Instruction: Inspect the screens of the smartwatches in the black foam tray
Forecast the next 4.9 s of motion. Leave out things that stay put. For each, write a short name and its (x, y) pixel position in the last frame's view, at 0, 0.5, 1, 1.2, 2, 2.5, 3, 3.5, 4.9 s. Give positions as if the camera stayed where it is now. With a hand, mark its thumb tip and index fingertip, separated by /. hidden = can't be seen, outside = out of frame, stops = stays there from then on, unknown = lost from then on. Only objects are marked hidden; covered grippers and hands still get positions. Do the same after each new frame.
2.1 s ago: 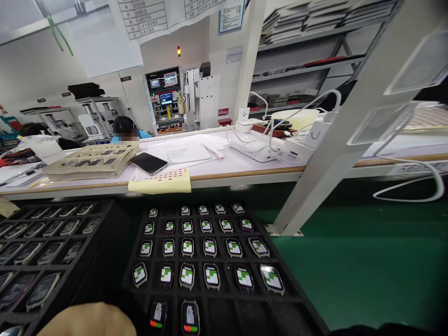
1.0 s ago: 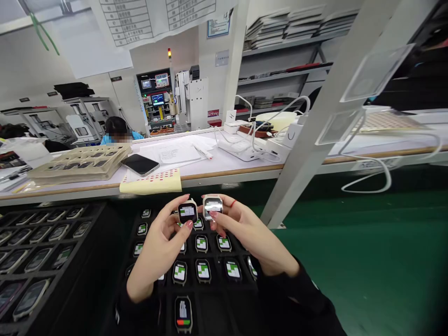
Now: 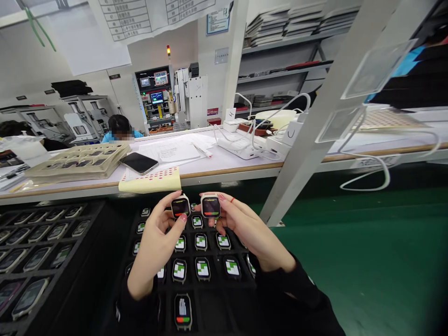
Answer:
silver smartwatch body: (180, 207) (179, 206) (176, 207) (177, 207) (180, 209) (175, 209) (172, 212) (175, 210) (182, 215)
silver smartwatch body: (211, 205) (209, 206) (206, 207) (205, 207) (206, 209) (211, 215) (215, 235) (222, 255) (245, 305)
left hand: (187, 214)/(181, 192) (187, 214)/(178, 192) (183, 212)/(176, 192) (185, 213)/(176, 192) (186, 213)/(180, 194) (184, 214)/(176, 194) (167, 208)/(173, 195) (178, 217)/(176, 193) (193, 232)/(181, 195)
right hand: (213, 194)/(199, 196) (215, 195)/(198, 197) (202, 215)/(196, 196) (203, 213)/(195, 196) (205, 210)/(196, 198) (209, 227)/(203, 196) (216, 235)/(207, 217) (221, 272)/(213, 237) (198, 226)/(193, 233)

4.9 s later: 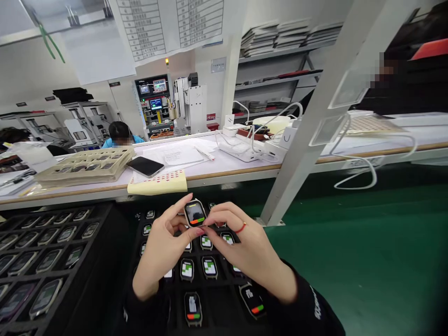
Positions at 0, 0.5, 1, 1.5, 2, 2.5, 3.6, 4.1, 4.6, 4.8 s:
silver smartwatch body: (195, 213) (202, 218) (203, 218) (206, 222) (170, 191) (176, 168) (217, 220) (216, 217) (216, 216) (213, 214)
clear screen protector film: hidden hidden (205, 219) (226, 217) (280, 217) (309, 214) hidden hidden hidden (224, 198)
left hand: (206, 228)/(191, 195) (207, 235)/(200, 198) (213, 236)/(199, 198) (206, 232)/(208, 204) (179, 200)/(169, 177) (187, 174)/(175, 151) (219, 231)/(218, 200) (220, 230)/(214, 196) (219, 230)/(216, 195) (218, 227)/(210, 194)
right hand: (211, 222)/(207, 227) (214, 223)/(212, 230) (220, 227)/(217, 233) (239, 217)/(239, 226) (315, 216)/(319, 215) (333, 211)/(325, 213) (223, 215)/(212, 209) (228, 217)/(216, 208) (222, 215)/(215, 204) (234, 202)/(227, 197)

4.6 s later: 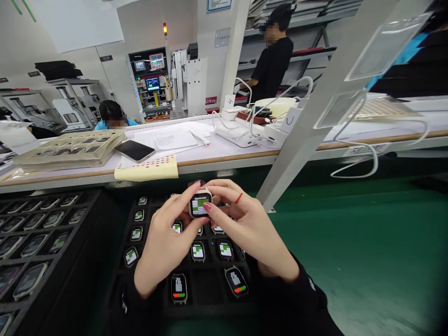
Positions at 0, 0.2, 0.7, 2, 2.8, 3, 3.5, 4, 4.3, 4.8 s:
silver smartwatch body: (201, 203) (198, 201) (198, 203) (199, 205) (202, 208) (203, 209) (208, 280) (210, 284) stops
clear screen protector film: hidden (211, 184) (200, 202) (199, 205) hidden hidden hidden hidden hidden hidden
left hand: (204, 218)/(202, 182) (202, 215)/(196, 181) (202, 217)/(195, 181) (204, 220)/(200, 184) (207, 223)/(204, 187) (206, 225)/(203, 185) (211, 293)/(209, 257) (209, 298)/(211, 264) (207, 296)/(206, 265) (134, 253)/(129, 243)
right hand: (207, 203)/(200, 191) (221, 189)/(213, 184) (208, 201)/(206, 202) (208, 199)/(205, 205) (202, 213)/(192, 191) (210, 208)/(194, 194) (312, 184)/(277, 184) (237, 248)/(232, 256) (240, 263)/(237, 272) (263, 244)/(259, 254)

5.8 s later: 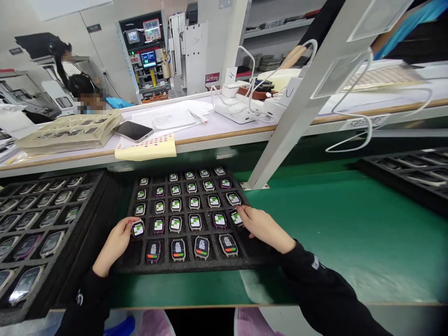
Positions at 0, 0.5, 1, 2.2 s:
silver smartwatch body: (138, 229) (137, 223) (170, 178) (173, 172)
silver smartwatch body: (237, 217) (239, 209) (200, 172) (198, 166)
left hand: (134, 219)/(139, 220) (135, 211)/(139, 211) (176, 183)/(171, 166) (175, 172)/(175, 160)
right hand: (238, 208)/(238, 220) (240, 198)/(235, 207) (195, 167)/(192, 166) (193, 163)/(189, 159)

